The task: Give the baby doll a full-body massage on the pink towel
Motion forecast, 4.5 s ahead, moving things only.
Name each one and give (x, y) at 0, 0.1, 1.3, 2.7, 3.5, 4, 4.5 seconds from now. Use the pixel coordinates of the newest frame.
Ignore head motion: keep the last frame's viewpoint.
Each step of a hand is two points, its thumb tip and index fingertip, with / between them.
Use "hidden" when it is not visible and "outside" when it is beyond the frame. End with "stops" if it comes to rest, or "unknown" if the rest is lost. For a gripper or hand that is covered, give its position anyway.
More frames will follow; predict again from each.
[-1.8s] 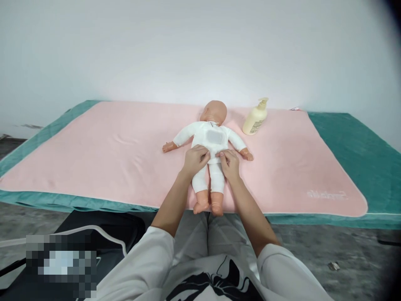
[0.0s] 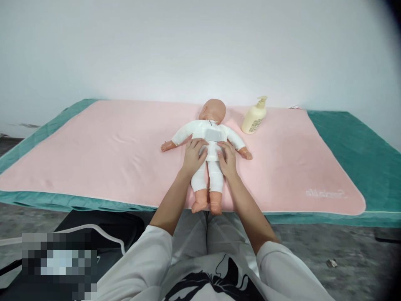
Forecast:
left hand: (206, 149)/(209, 146) (206, 149)/(209, 145) (207, 142)/(210, 140) (207, 132)/(210, 132) (207, 133)/(210, 133) (207, 134)/(209, 128) (206, 133)/(209, 129)
right hand: (219, 150)/(216, 145) (218, 150)/(215, 145) (217, 142)/(213, 141) (215, 133)/(212, 133) (215, 132)/(211, 133) (214, 134)/(213, 128) (214, 133)/(212, 129)

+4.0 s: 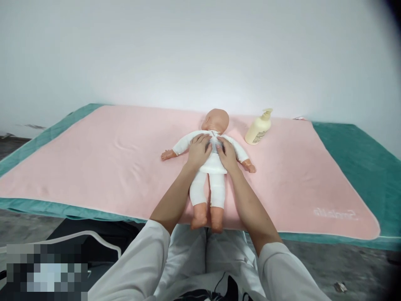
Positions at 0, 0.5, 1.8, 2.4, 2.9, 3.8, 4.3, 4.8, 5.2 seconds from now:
left hand: (210, 144)/(213, 138) (209, 144)/(212, 139) (208, 163)/(210, 169) (211, 164)/(213, 163) (213, 165)/(213, 164) (212, 163)/(213, 159) (210, 159)/(208, 150) (211, 159)/(209, 148) (209, 151)/(209, 141)
right hand: (217, 145)/(216, 138) (218, 144)/(216, 140) (220, 164)/(216, 170) (221, 163)/(215, 162) (220, 161)/(216, 165) (219, 160)/(215, 160) (221, 159)/(220, 153) (219, 157)/(221, 148) (221, 151)/(221, 144)

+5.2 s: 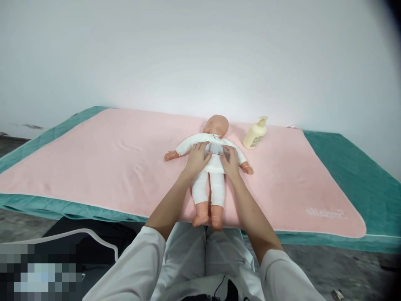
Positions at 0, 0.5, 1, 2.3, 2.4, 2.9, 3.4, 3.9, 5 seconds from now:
left hand: (210, 153)/(210, 144) (215, 151)/(214, 144) (213, 145)/(214, 146) (206, 150)/(210, 151) (207, 155)/(211, 159) (213, 162)/(212, 168) (212, 163)/(214, 164) (213, 163)/(215, 162) (211, 158)/(213, 157)
right hand: (222, 153)/(222, 147) (219, 149)/(218, 144) (221, 146)/(217, 148) (229, 152)/(224, 149) (230, 157)/(222, 156) (220, 165)/(215, 167) (221, 164)/(216, 164) (220, 165)/(216, 162) (220, 160)/(216, 158)

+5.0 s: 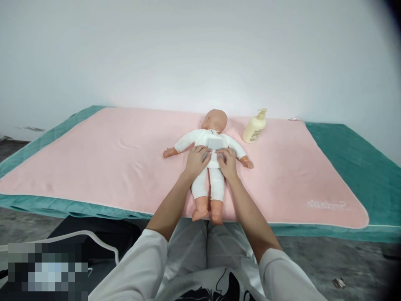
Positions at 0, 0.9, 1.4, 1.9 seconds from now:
left hand: (209, 153)/(212, 152) (211, 149)/(212, 143) (211, 145)/(212, 139) (211, 145)/(211, 139)
right hand: (219, 154)/(215, 153) (217, 148)/(216, 143) (216, 141)/(214, 137) (215, 142)/(213, 139)

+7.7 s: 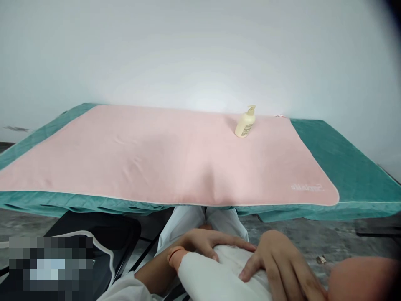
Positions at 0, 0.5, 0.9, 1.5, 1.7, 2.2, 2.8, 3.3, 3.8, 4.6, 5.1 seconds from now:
baby doll with white cloth body: (260, 279) (258, 276) (259, 274) (259, 274) (259, 274) (258, 273) (257, 272) (256, 273) (256, 273) (255, 272) (253, 271)
left hand: (218, 272)/(253, 248) (217, 264)/(254, 245) (220, 257)/(253, 244) (219, 259)/(250, 244) (217, 264)/(251, 245) (218, 256)/(250, 244) (217, 256)/(249, 243) (216, 260)/(247, 244) (216, 260)/(247, 244) (213, 265)/(248, 245) (205, 266)/(245, 241)
right hand: (308, 245)/(279, 235) (319, 273)/(288, 246) (310, 290)/(279, 252) outside outside/(300, 292) outside/(299, 281) outside/(295, 297) outside outside outside outside

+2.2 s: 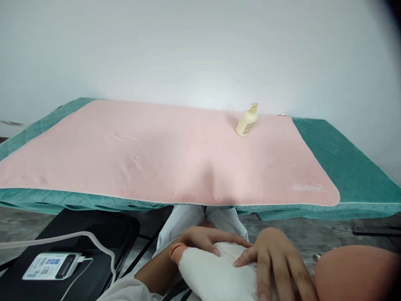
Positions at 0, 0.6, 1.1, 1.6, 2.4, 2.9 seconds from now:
left hand: (219, 259)/(251, 245) (218, 258)/(249, 244) (217, 262)/(248, 245) (216, 262)/(247, 245) (213, 267)/(248, 246) (205, 267)/(246, 242)
right hand: outside/(302, 286) outside outside outside outside outside

